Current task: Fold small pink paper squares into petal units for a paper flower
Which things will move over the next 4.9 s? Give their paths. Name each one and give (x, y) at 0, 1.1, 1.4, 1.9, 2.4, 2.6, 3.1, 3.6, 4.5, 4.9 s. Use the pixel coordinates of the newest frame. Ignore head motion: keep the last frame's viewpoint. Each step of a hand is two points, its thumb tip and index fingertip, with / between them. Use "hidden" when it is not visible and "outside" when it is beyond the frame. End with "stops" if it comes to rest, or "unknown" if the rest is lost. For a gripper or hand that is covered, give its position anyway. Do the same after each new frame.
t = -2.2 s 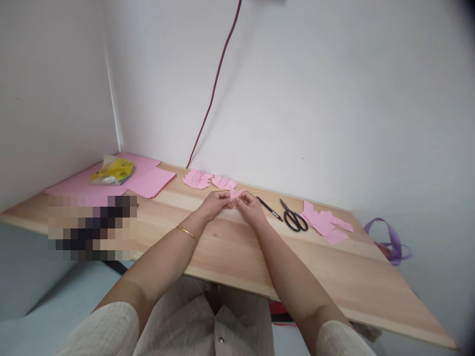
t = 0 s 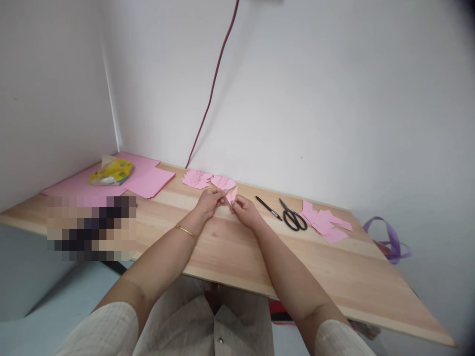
left hand: (230, 192)/(222, 198) (232, 194)/(227, 201) (229, 191)/(224, 198) (224, 183)/(227, 194) (233, 196)/(227, 199) (232, 194)/(226, 199) (233, 197)/(227, 200) (234, 198)/(229, 201) stops

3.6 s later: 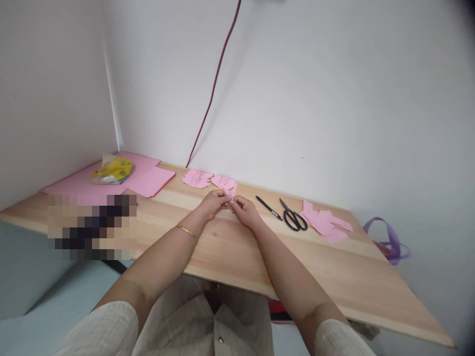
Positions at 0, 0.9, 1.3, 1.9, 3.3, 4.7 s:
right hand: (232, 202)/(231, 207) (237, 197)/(238, 201) stops

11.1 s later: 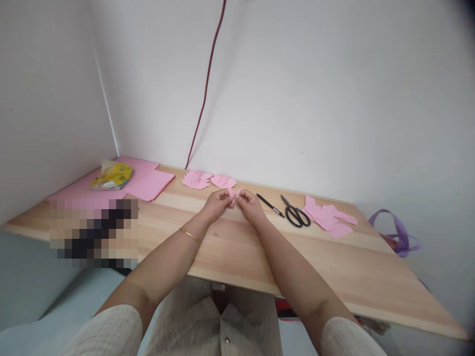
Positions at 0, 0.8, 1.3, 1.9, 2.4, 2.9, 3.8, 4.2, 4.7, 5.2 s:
left hand: (237, 198)/(234, 198) (233, 196)/(229, 199) (234, 198)/(230, 199) (233, 196)/(228, 200) (234, 196)/(228, 200) (233, 195)/(227, 199) (229, 191)/(223, 196) (226, 189)/(222, 194) (228, 187)/(225, 194) (234, 195)/(231, 199)

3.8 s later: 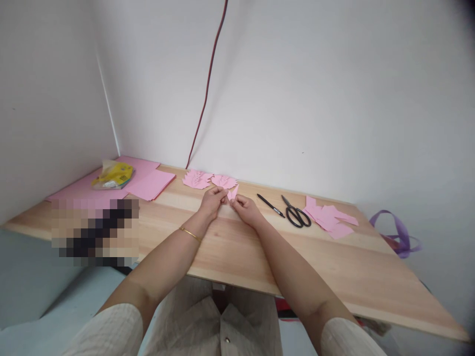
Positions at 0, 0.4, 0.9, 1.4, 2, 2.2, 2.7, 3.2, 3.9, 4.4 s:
left hand: (229, 191)/(224, 196) (227, 189)/(223, 194) (229, 187)/(226, 194) (235, 195)/(231, 199) (236, 199)/(233, 200) (236, 199)/(234, 202) (235, 201)/(233, 205) (234, 197)/(232, 199) stops

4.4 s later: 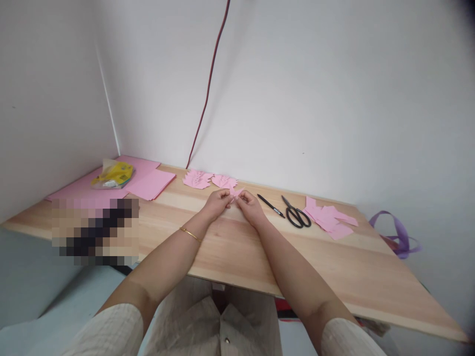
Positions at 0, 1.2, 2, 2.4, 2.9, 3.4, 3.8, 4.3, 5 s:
left hand: (236, 196)/(231, 200) (238, 199)/(233, 203) (237, 201)/(236, 207) (237, 205)/(237, 209) (236, 200)/(235, 204) (237, 197)/(233, 201) (238, 198)/(236, 198) (234, 199)/(233, 196) (237, 199)/(235, 200)
right hand: (236, 197)/(238, 201) (237, 197)/(237, 199) (236, 198)/(237, 199) (239, 195)/(240, 197) (239, 195)/(240, 191) (237, 197)/(237, 200) stops

